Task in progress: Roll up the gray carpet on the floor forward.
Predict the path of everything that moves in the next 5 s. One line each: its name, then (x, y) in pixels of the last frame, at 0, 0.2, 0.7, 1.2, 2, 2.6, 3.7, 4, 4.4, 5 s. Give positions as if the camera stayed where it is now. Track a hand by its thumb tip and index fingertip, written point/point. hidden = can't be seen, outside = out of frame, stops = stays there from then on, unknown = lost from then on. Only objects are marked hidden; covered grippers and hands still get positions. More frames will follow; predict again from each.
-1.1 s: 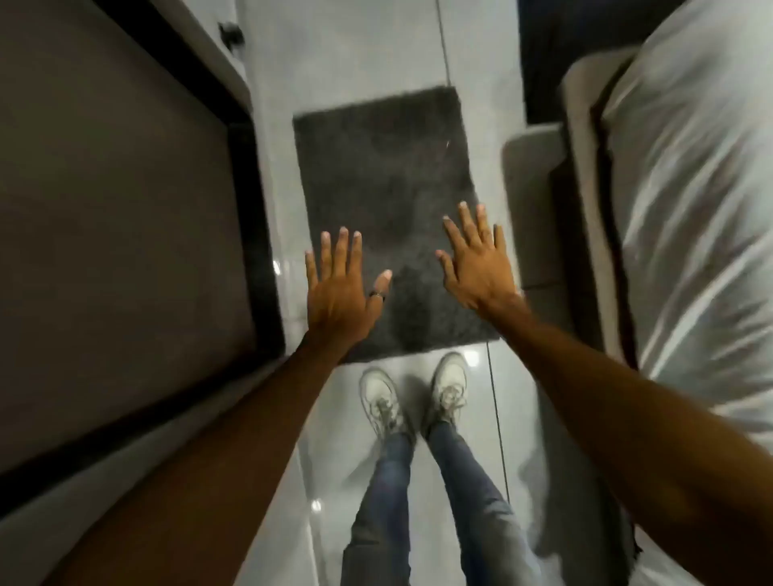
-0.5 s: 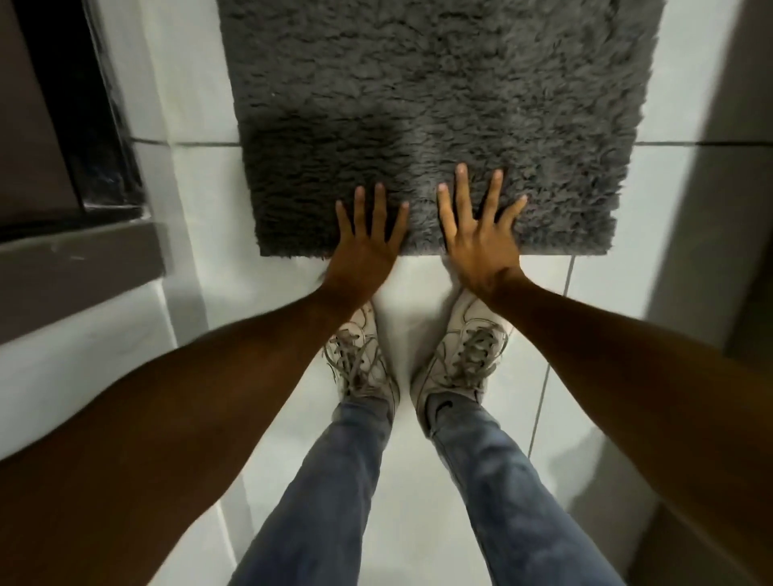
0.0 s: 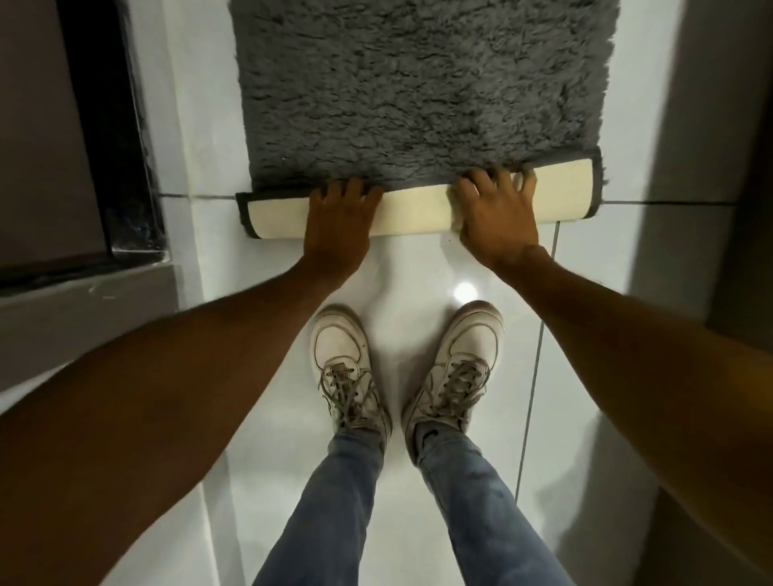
gray shaggy carpet with cream backing: (423, 115) (422, 139) (426, 159) (424, 146) (429, 157) (431, 120) (425, 160) (428, 138) (428, 124) (428, 203)
left hand: (355, 226)/(367, 193) (391, 242)/(375, 198) (388, 255)/(363, 236) (411, 254)/(386, 195) (403, 293)/(389, 249) (419, 203)/(401, 144) (419, 310)/(393, 248) (414, 246)/(394, 193) (400, 239)/(384, 177) (406, 307)/(391, 240)
right hand: (464, 213)/(464, 186) (460, 247)/(477, 201) (465, 267)/(484, 237) (424, 242)/(461, 185) (455, 285)/(455, 241) (432, 179)/(447, 130) (436, 285)/(433, 234) (448, 278)/(454, 193) (462, 240)/(456, 165) (471, 299)/(451, 236)

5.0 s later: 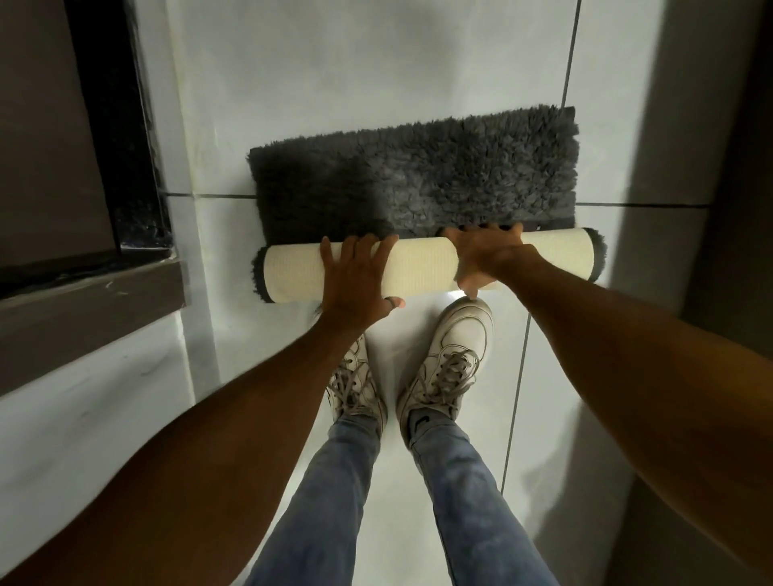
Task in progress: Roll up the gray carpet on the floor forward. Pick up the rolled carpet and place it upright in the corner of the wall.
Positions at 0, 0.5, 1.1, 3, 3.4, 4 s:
gray shaggy carpet with cream backing: (423, 205) (425, 201) (420, 178) hidden hidden hidden
left hand: (401, 303)/(388, 240) (405, 293)/(393, 227) (397, 233)/(389, 147) unknown
right hand: (462, 296)/(444, 236) (445, 302)/(448, 215) (444, 228)/(439, 135) unknown

